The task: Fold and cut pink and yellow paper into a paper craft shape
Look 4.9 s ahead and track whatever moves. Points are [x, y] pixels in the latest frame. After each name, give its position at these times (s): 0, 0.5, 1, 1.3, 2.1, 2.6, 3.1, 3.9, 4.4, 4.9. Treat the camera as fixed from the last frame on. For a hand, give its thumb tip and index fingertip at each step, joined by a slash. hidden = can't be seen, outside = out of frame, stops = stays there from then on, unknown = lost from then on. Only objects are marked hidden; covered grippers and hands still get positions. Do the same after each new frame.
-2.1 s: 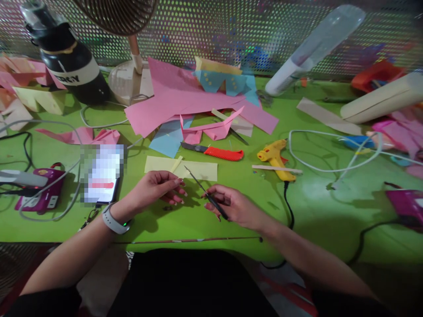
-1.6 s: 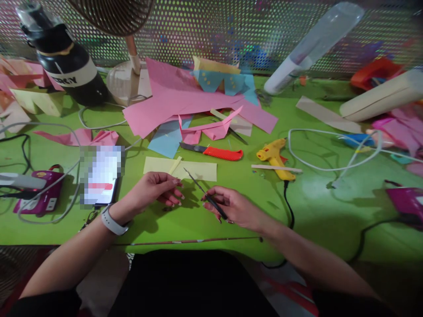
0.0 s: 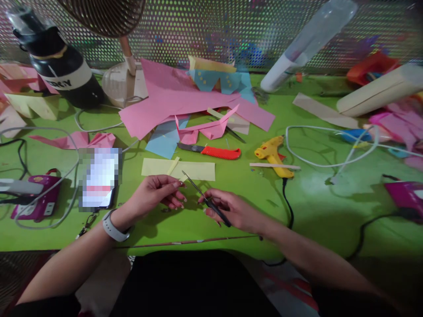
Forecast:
left hand: [184, 185]/[182, 189] [184, 185]/[183, 190] [184, 186]/[183, 189] [185, 186]/[183, 190] [184, 184]/[183, 188] [179, 180]/[179, 182] [182, 184]/[183, 180] [181, 184]/[184, 178] [180, 184]/[184, 178] [182, 183]/[182, 182]
right hand: [199, 216]/[203, 207] [199, 216]/[204, 208] [198, 214]/[203, 208] [199, 214]/[203, 208] [198, 213]/[204, 208] [201, 205]/[204, 203] [198, 216]/[203, 209] [198, 217]/[201, 212] [198, 217]/[202, 213] [199, 214]/[202, 210]

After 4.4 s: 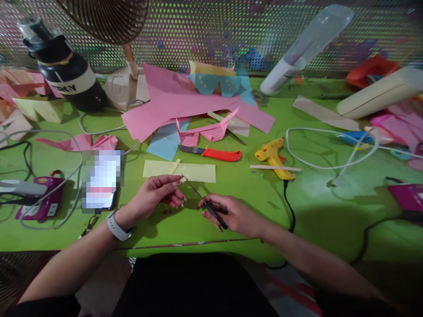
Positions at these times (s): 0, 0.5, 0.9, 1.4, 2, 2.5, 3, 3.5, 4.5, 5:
left hand: [182, 185]/[185, 179] [183, 185]/[184, 183] [182, 184]/[182, 183] [182, 185]/[183, 183] [179, 178]/[182, 170] [184, 185]/[188, 178] [185, 185]/[186, 180] [185, 185]/[186, 179] [184, 184]/[183, 185] [178, 178]/[181, 175]

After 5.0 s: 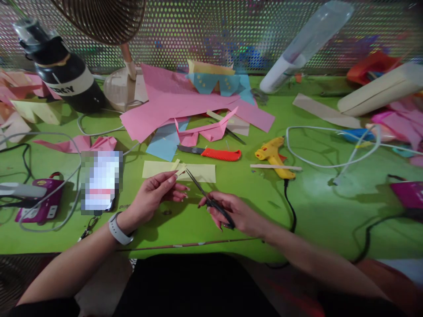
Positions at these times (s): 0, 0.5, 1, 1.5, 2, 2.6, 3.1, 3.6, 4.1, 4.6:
left hand: [177, 179]/[180, 175] [182, 184]/[186, 180] [182, 184]/[186, 181] [183, 185]/[186, 181] [182, 184]/[185, 180] [182, 184]/[183, 184] [182, 184]/[183, 183] [179, 181]/[183, 177] [178, 181]/[183, 172] [182, 184]/[185, 179]
right hand: [203, 213]/[202, 209] [199, 219]/[203, 214] [199, 220]/[204, 214] [199, 219]/[203, 215] [199, 219]/[204, 215] [199, 215]/[202, 213] [199, 212]/[202, 210] [200, 216]/[201, 211] [199, 218]/[202, 212] [198, 219]/[202, 215]

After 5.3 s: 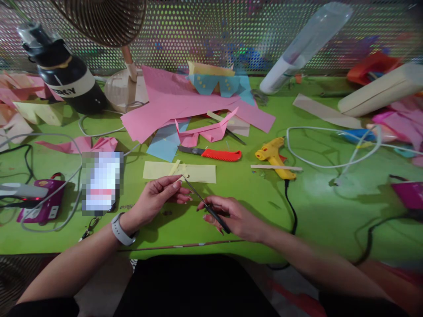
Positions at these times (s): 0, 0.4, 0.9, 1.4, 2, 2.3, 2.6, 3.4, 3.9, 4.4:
black scissors: [209, 209] [209, 209] [208, 208] [208, 202] [218, 185] [212, 189] [206, 197] [212, 206] [214, 209] [214, 209]
tiny yellow paper piece: [184, 179] [183, 179] [183, 179] [182, 182] [167, 172] [162, 161] hidden hidden hidden hidden
left hand: [181, 185]/[185, 179] [181, 184]/[185, 179] [181, 185]/[185, 179] [182, 182]/[185, 187] [171, 170]/[174, 178] [163, 163]/[164, 170] [149, 150]/[150, 159] [138, 149]/[145, 152] [148, 155]/[156, 157] [168, 167]/[168, 163]
right hand: [200, 219]/[202, 215] [199, 219]/[202, 216] [200, 218]/[202, 216] [199, 211]/[203, 211] [209, 195]/[206, 187] [206, 200]/[204, 187] [213, 208]/[202, 194] [222, 216]/[219, 207] [210, 172]/[208, 174] [225, 156]/[224, 156]

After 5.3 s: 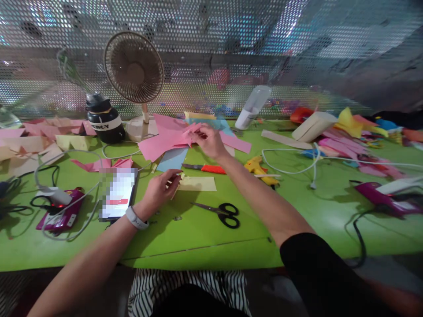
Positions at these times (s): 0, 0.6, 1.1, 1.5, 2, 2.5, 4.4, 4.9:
pink paper glasses: [188, 136] [188, 148] [187, 157] [191, 159] [190, 168] [190, 166] [204, 179] [198, 171]
yellow hot glue gun: [256, 167] [256, 167] [256, 167] [256, 167] [256, 167] [256, 167] [267, 144] [269, 140]
left hand: [181, 181]/[183, 173] [170, 165]/[163, 154] [175, 171]/[167, 167] [171, 167]/[146, 148] [169, 165]/[167, 172] [170, 164]/[167, 171] [184, 180]/[181, 186] [177, 170]/[176, 176]
right hand: [187, 133]/[188, 137] [220, 138]/[216, 141] [207, 153]/[206, 141] [205, 157]/[203, 147] [203, 161]/[199, 149] [208, 155]/[204, 152] [256, 149]/[255, 150] [252, 146]/[256, 149]

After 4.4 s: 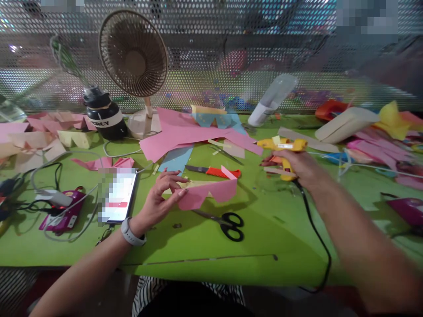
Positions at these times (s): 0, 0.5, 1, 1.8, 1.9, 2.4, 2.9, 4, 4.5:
pink paper glasses: [208, 191] [202, 180] [186, 149] [203, 170] [206, 180] [208, 188] stops
yellow hot glue gun: [284, 150] [289, 151] [266, 186] [254, 204] [247, 212] [238, 221] [233, 220] [229, 220] [229, 219]
left hand: [185, 191]/[181, 196] [179, 178]/[178, 184] [175, 177]/[169, 176] [188, 193]/[183, 183] [191, 200]/[188, 186] [195, 207]/[194, 186] stops
right hand: [270, 154]/[269, 155] [267, 156]/[271, 158] [241, 198]/[247, 204] [229, 213]/[238, 217] [225, 220]/[235, 222] [218, 225]/[231, 226] [216, 226]/[231, 228] stops

